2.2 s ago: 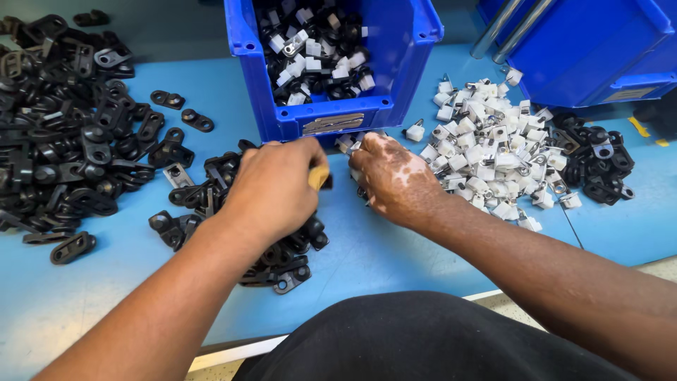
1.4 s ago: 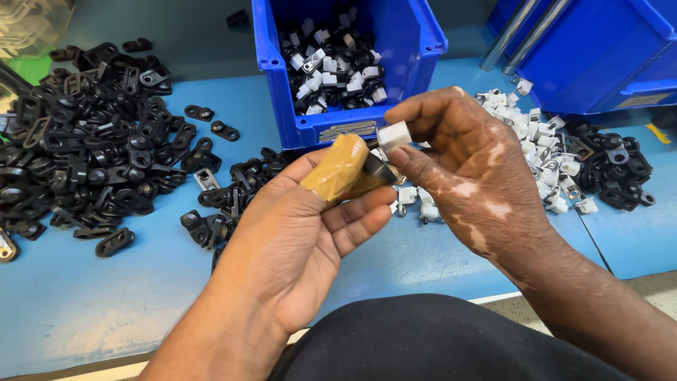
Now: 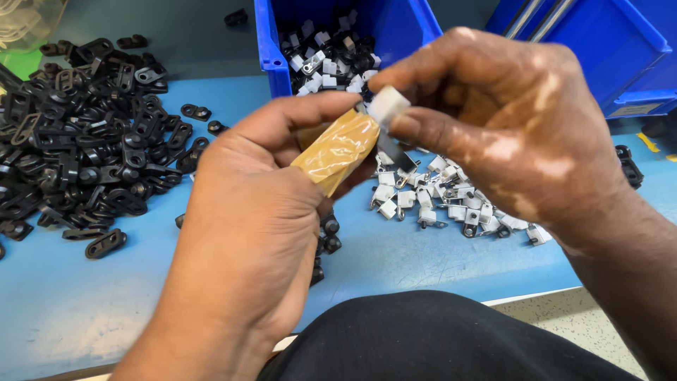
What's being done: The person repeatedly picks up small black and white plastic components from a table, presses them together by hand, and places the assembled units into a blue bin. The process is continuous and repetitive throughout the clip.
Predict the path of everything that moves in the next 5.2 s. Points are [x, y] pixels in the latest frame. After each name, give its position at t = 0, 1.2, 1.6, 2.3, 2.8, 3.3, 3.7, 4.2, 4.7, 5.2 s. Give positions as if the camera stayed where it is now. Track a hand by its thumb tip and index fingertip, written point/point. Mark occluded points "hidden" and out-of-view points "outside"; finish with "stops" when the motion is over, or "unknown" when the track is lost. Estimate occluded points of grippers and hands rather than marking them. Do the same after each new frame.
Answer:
black oval plastic link: [392, 149] [361, 109] [308, 116] [296, 128] [391, 103] [384, 63] hidden hidden hidden hidden
white plastic clip with metal tab: [387, 107] [389, 96] [360, 105] [323, 143] [403, 132] [383, 82] hidden hidden hidden hidden
black oval plastic link: hidden hidden hidden hidden hidden hidden hidden hidden [359, 188] [341, 195]
white plastic clip with metal tab: hidden hidden hidden hidden hidden hidden hidden hidden [393, 226] [405, 212]
left hand: [337, 170]/[353, 110] [333, 119]/[325, 100] [291, 109]/[276, 78] [280, 163]/[272, 113] [359, 146]/[352, 98] [265, 154]/[265, 139] [271, 180]/[292, 168] [316, 180]/[317, 172] [350, 196]/[360, 185] [320, 198]/[330, 165]
right hand: [392, 124]/[383, 95] [369, 122]/[403, 84] [317, 126]/[331, 103] [309, 180]/[334, 127] [379, 179]/[422, 115] [406, 129]/[420, 93] [382, 223]/[373, 190] [381, 217]/[375, 202] [389, 241]/[382, 223] [403, 198]/[394, 211]

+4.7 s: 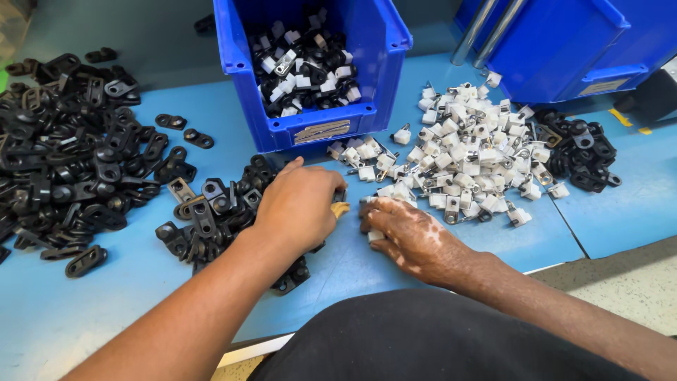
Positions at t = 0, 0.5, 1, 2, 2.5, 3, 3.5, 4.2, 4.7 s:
black oval plastic link: [338, 197] [316, 208] [307, 228] [328, 187] [354, 164] [357, 166] [371, 130] [347, 136] [331, 140]
white plastic clip with metal tab: [376, 233] [385, 218] [351, 227] [350, 186] [358, 128] [374, 137] [406, 108] [380, 119] [349, 167]
left hand: [329, 206]/[339, 194] [295, 214]/[303, 178] [281, 237]/[301, 203] [312, 186]/[337, 193] [332, 183]/[335, 112] [337, 147]/[336, 118] [351, 146]/[340, 104] [334, 130]/[306, 92] [314, 181]/[306, 119]
right hand: [372, 248]/[365, 231] [380, 206]/[375, 217] [356, 207]/[337, 217] [368, 192]/[353, 169] [365, 150]/[366, 116] [381, 163]/[400, 121] [377, 137]/[421, 96] [353, 134]/[357, 109] [343, 200]/[363, 155]

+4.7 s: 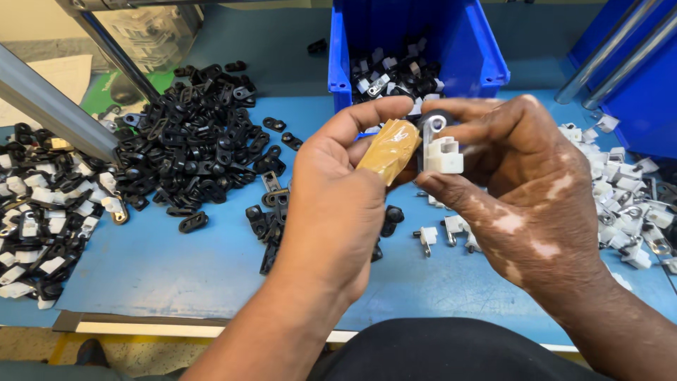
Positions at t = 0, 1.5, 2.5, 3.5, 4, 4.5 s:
black oval plastic link: [432, 129] [478, 253] hidden hidden hidden hidden
white plastic clip with metal tab: [443, 155] [489, 248] hidden hidden hidden hidden
black oval plastic link: hidden hidden [398, 198] [418, 215] [418, 205] [378, 194]
white plastic clip with metal tab: [427, 236] [427, 236] [442, 214] [464, 201] [467, 173] [403, 193]
left hand: [408, 164]/[410, 110] [392, 201]/[404, 185] [381, 192]/[398, 177] [397, 219]/[416, 192] [399, 195]/[417, 189] [359, 208]/[384, 202]
right hand: [433, 184]/[459, 146] [470, 237]/[460, 195] [445, 248]/[439, 219] [438, 207]/[448, 195] [452, 187]/[455, 163] [408, 202]/[406, 173]

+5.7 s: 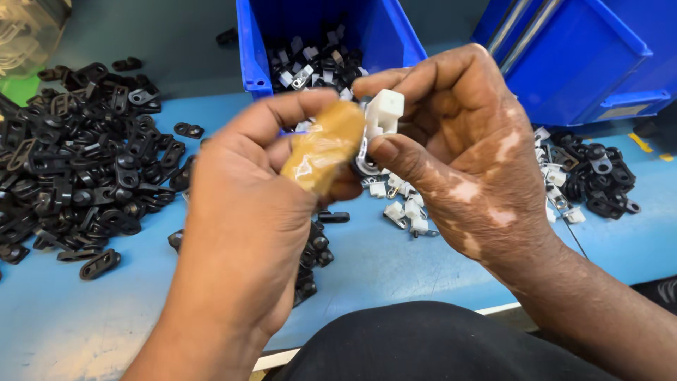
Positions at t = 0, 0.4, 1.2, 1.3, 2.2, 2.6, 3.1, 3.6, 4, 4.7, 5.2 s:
black oval plastic link: [364, 153] [359, 145] [403, 83] [408, 85] [479, 111] [462, 112] [454, 128] [448, 126] [432, 48] hidden hidden
white plastic clip with metal tab: [383, 113] [386, 106] [442, 89] [424, 99] [472, 136] [472, 131] [458, 147] [462, 148] [452, 36] hidden hidden
left hand: [341, 149]/[340, 107] [337, 126]/[334, 110] [382, 105]/[384, 54] [387, 97]/[387, 53] [442, 98]/[436, 66] [422, 99]/[417, 67] [434, 142]/[430, 74] [402, 152]/[391, 104] [348, 203]/[343, 187] [340, 207]/[339, 173] [346, 208]/[350, 179]
right hand: [379, 147]/[407, 98] [373, 121]/[404, 76] [410, 105]/[419, 82] [408, 120]/[418, 89] [449, 166]/[513, 74] [453, 165]/[496, 84] [441, 172]/[484, 83] [436, 187]/[469, 100] [417, 134]/[423, 79] [464, 103]/[450, 69] [457, 128]/[442, 95]

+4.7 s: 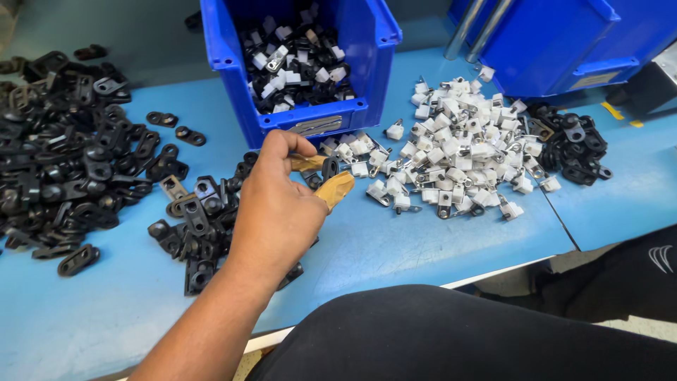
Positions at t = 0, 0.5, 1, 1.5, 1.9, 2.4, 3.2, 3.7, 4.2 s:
black oval plastic link: [330, 169] [330, 169] [316, 155] [328, 169] [341, 145] [363, 165] [359, 112] [371, 144] [340, 124]
white plastic clip with metal tab: hidden hidden hidden [371, 146] [362, 133] [367, 126] [380, 103] [389, 106] [369, 99]
left hand: [312, 192]/[308, 156] [316, 193]/[319, 161] [289, 165]/[301, 152] [300, 177]/[320, 157] [309, 174]/[339, 143] [335, 150]/[341, 109] [357, 141]/[354, 81] [352, 124]/[351, 92] [323, 140]/[322, 95]
right hand: [430, 69]/[415, 32] [427, 100]/[411, 63] [388, 152]/[383, 127] [364, 154]/[360, 142] [367, 152]/[367, 121] [368, 144]/[364, 112] [385, 127]/[383, 93] [384, 134]/[411, 83] [353, 136]/[396, 91]

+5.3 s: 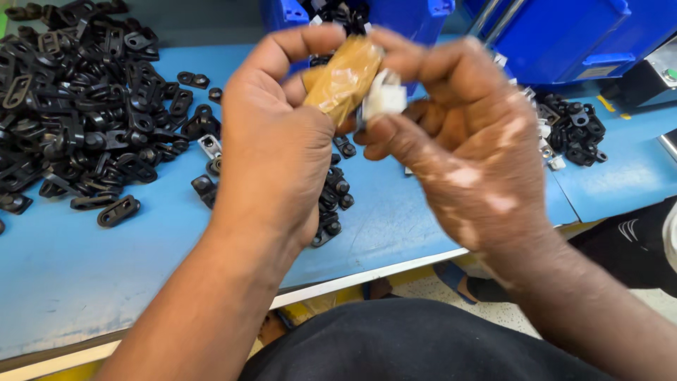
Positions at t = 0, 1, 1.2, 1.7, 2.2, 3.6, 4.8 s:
black oval plastic link: [365, 106] [473, 51] [487, 43] hidden hidden hidden hidden
white plastic clip with metal tab: [386, 97] [562, 45] [505, 46] hidden hidden hidden hidden
black oval plastic link: hidden hidden hidden [418, 115] [445, 82] [548, 3] [543, 11]
white plastic clip with metal tab: [441, 156] [441, 156] [441, 156] [443, 153] [493, 52] outside [570, 3]
left hand: [360, 75]/[344, 25] [526, 64]/[517, 17] [414, 96]/[407, 73] [397, 116]/[408, 100] [425, 81]/[440, 89] [519, 12]/outside outside
right hand: [383, 115]/[399, 68] [538, 92]/[534, 58] [519, 96]/[515, 45] [447, 154]/[442, 143] [507, 70]/[503, 33] outside [580, 11]/outside

